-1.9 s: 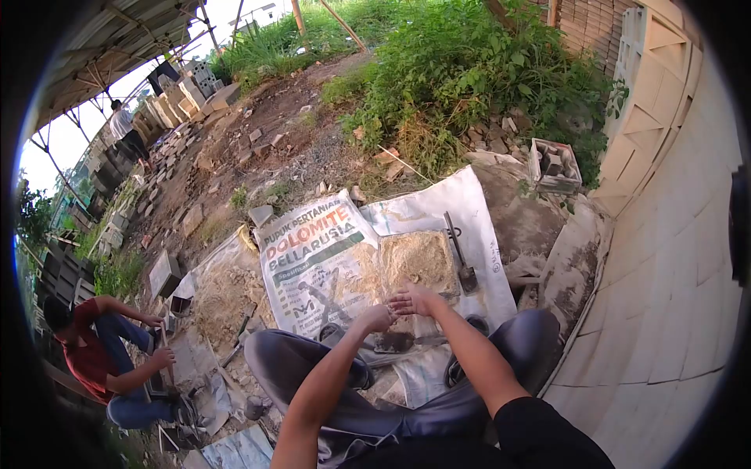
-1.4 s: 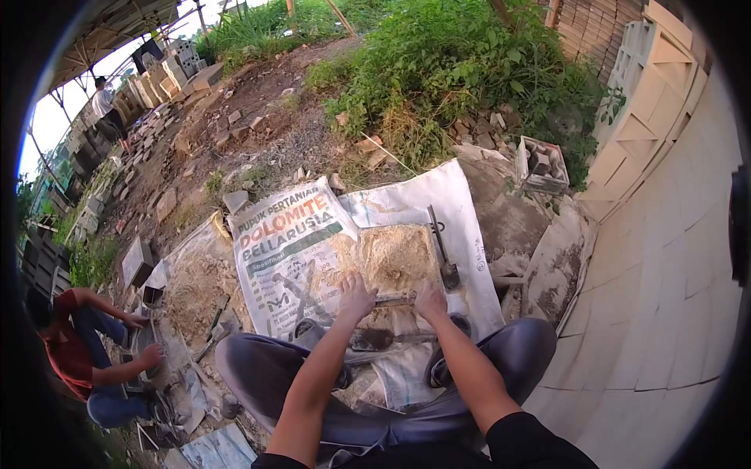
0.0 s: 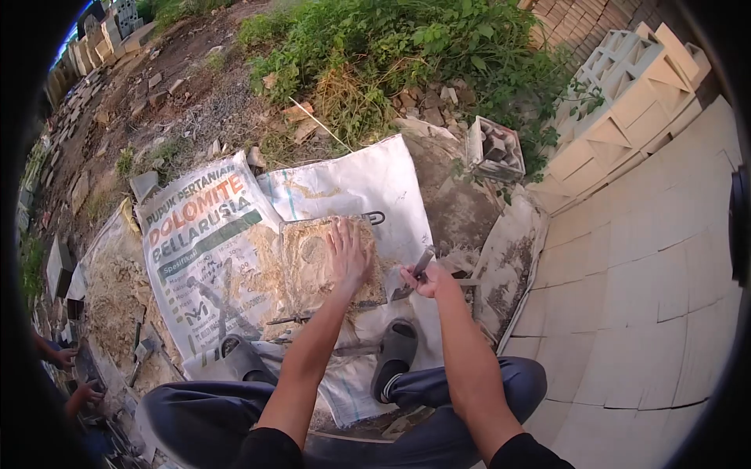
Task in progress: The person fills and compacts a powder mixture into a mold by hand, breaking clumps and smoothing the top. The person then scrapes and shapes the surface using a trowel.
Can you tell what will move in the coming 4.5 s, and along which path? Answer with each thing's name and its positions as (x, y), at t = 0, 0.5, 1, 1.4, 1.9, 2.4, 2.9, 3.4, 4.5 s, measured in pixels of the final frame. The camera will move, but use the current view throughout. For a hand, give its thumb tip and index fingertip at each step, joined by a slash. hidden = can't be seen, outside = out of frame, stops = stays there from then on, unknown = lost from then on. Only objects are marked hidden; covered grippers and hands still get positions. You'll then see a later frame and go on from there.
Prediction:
long steel-handled flat tamper: (410, 276) (383, 270) (364, 283) (354, 290) (366, 294) (376, 281) (361, 291) (363, 293) (357, 287)
left hand: (366, 240)/(352, 223) (323, 301)/(295, 275) (329, 321)/(298, 275) (328, 314)/(306, 272) (336, 315)/(301, 273) (307, 272)/(281, 254) (313, 280)/(296, 260) stops
right hand: (424, 262)/(413, 266) (386, 299)/(392, 304) (371, 313)/(371, 331) (366, 321)/(370, 334) (374, 322)/(375, 337) (375, 313)/(371, 325) (367, 319)/(369, 330) (369, 316)/(371, 331) (360, 317)/(361, 330)

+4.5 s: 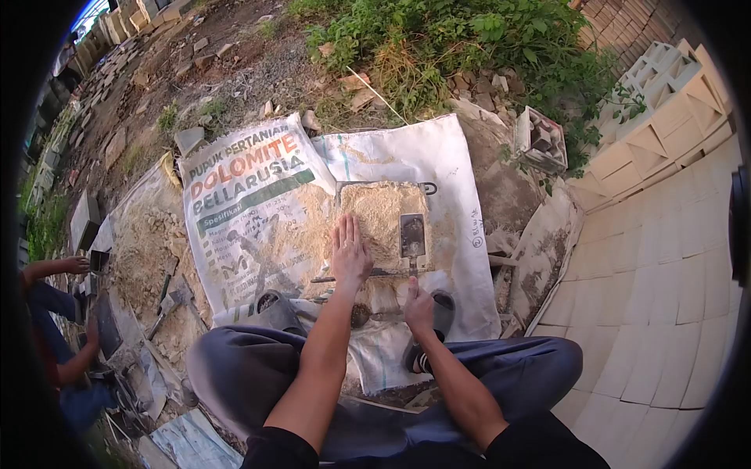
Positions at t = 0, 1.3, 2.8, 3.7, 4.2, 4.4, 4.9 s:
long steel-handled flat tamper: (413, 249) (361, 261) (386, 256) (407, 260) (409, 261) (415, 253) (398, 260)
left hand: (367, 239)/(353, 218) (335, 237)/(336, 239) (339, 235)/(338, 239) (365, 234)/(341, 217) (362, 234)/(337, 217) stops
right hand: (412, 279)/(408, 294) (361, 286)/(363, 305) (395, 283)/(390, 300) (424, 281)/(420, 298) (417, 282)/(414, 303) (412, 281)/(408, 300) (397, 281)/(397, 304)

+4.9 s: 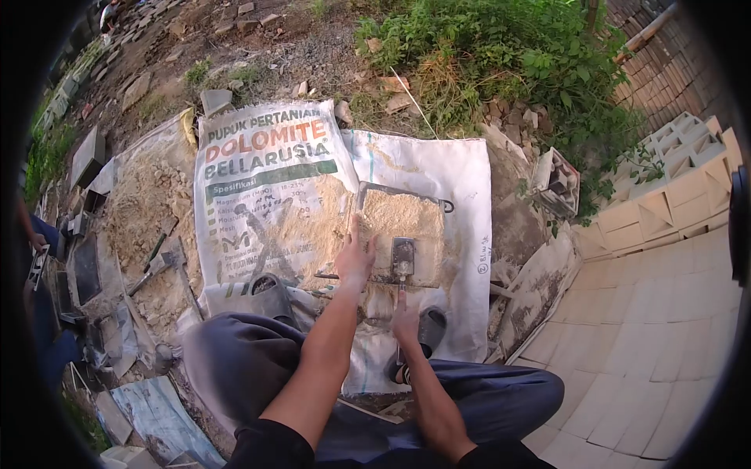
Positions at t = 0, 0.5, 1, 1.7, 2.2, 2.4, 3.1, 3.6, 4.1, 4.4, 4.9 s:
long steel-handled flat tamper: (402, 270) (400, 261) (391, 254) (398, 229) (399, 229) (396, 229) (398, 242) stops
left hand: (374, 238)/(354, 214) (357, 233)/(353, 239) (351, 235)/(353, 237) (334, 242)/(334, 239) (398, 309)/(400, 283) (306, 252)/(306, 224) (269, 238)/(270, 229) (193, 294)/(195, 294) (169, 238)/(165, 233) (162, 233)/(158, 226) (144, 251)/(143, 243)
right hand: (403, 292)/(397, 314) (396, 287)/(384, 314) (374, 285)/(369, 307) (404, 268)/(407, 268) (409, 255)/(399, 253) (396, 249)/(386, 247) (282, 291)/(295, 284) (272, 284)/(281, 283) (180, 204)/(181, 197) (176, 201)/(176, 193) (189, 242)/(188, 230)

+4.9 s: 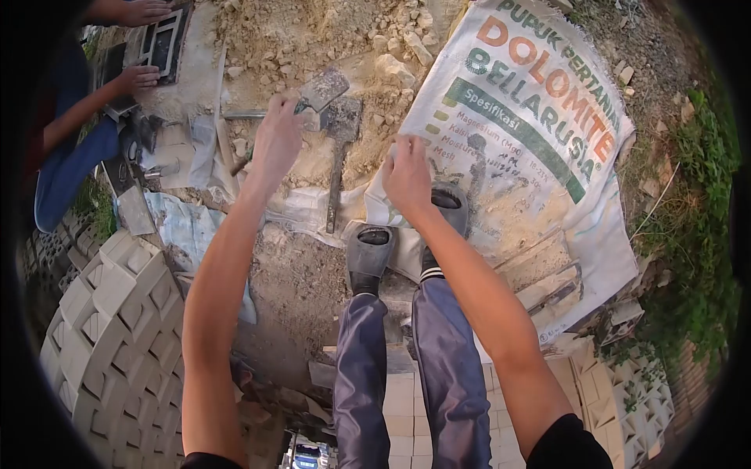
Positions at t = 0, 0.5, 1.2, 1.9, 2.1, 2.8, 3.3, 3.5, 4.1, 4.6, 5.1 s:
pointed masonry trowel: (463, 292) (463, 292) (463, 292) (450, 294) (436, 243) (432, 209) (426, 115) (449, 74) (414, 66) (353, 73) (328, 92)
small green-handled tamper: (302, 108) (301, 204) stops
dark flat-handled metal tamper: (339, 152) (339, 152) (339, 152) (343, 149) (343, 148) (340, 217) stops
short silver-handled block tamper: (252, 116) (252, 116) (252, 116) (252, 116) (252, 116) (252, 116) (269, 148) (281, 139) stops
left hand: (298, 119)/(299, 102) (360, 245)/(360, 238) (469, 284)/(469, 275) (341, 159)/(323, 150) (349, 160)/(332, 152) (324, 167)/(321, 146) (286, 174)/(303, 165) (305, 140)/(320, 124) (282, 66)/(260, 61) (280, 44)/(282, 38) (267, 86)/(277, 76)
right hand: (392, 157)/(399, 137) (379, 240)/(384, 227) (467, 315)/(477, 309) (433, 324)/(441, 318) (418, 281)/(426, 277) (414, 256)/(423, 250) (406, 166)/(428, 162) (426, 113)/(445, 117) (386, 106)/(404, 112) (338, 86)/(357, 88) (319, 133)/(339, 133)

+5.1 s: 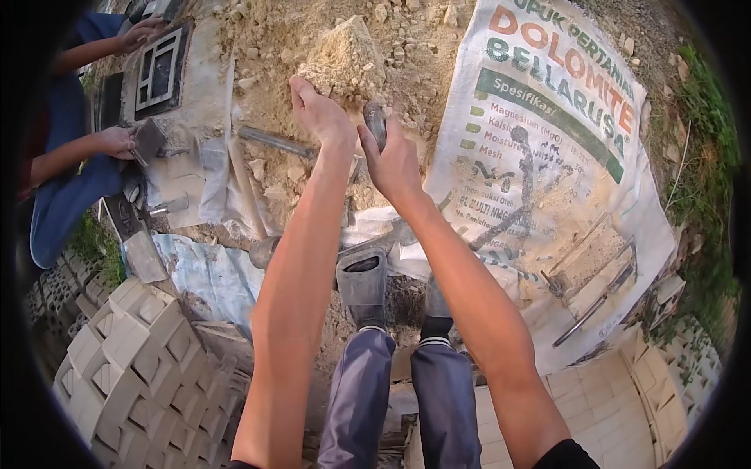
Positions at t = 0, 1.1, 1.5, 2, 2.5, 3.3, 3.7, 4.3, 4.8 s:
pointed masonry trowel: (361, 88) (538, 234) (458, 80) (407, 121) (456, 171) (576, 229) (446, 83) (493, 73) (524, 75)
white printed dolomite sack: (534, 131) (534, 131) (534, 131) (534, 131) (534, 131) (534, 131) (534, 131) (554, 147) (566, 142)
yellow-edged ground sack: hidden hidden hidden hidden hidden hidden hidden (450, 160) (474, 98)
left hand: (293, 80)/(300, 75) (444, 199)/(431, 177) (364, 110)/(334, 86) (345, 88)/(341, 81) (418, 123)/(419, 120) (479, 207)/(477, 184) (358, 178)/(356, 156) (481, 213)/(483, 201) (465, 134)/(461, 124)
right hand: (362, 129)/(382, 130) (540, 266)/(514, 272) (455, 117)/(473, 115) (410, 150)/(429, 147) (457, 212)/(464, 219) (555, 267)/(559, 264) (459, 131)/(476, 129) (494, 120)/(512, 122) (515, 110)/(531, 118)

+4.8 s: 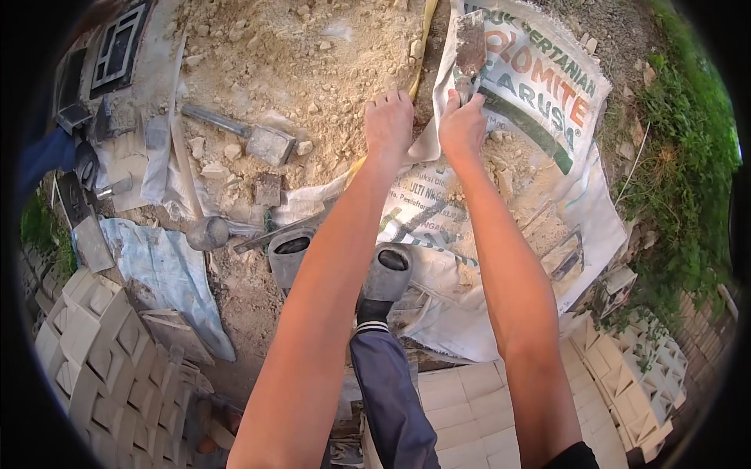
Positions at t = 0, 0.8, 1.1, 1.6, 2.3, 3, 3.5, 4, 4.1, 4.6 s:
pointed masonry trowel: (468, 59) (438, 38) (447, 34) (388, 25) (352, 119) (481, 178) (375, 79) (383, 158) (434, 164) (482, 206)
white printed dolomite sack: (510, 129) (490, 128) stops
yellow-edged ground sack: (415, 80) (388, 46) (402, 71) stops
left hand: (402, 115)/(399, 104) (383, 112)/(379, 111) (380, 135)/(375, 117) (294, 34)/(289, 23) (288, 96)/(298, 87) (386, 165)/(378, 147) (322, 94)/(312, 82) (358, 123)/(355, 102) (426, 131)/(430, 110) (343, 219)/(332, 195)
right hand: (454, 92)/(472, 101) (410, 70)/(420, 89) (450, 75)/(466, 81) (393, 44)/(413, 49) (364, 151)/(381, 164) (475, 219)/(455, 232) (387, 108)/(405, 116) (388, 192)/(392, 207) (427, 204)/(414, 221) (478, 241)/(449, 255)

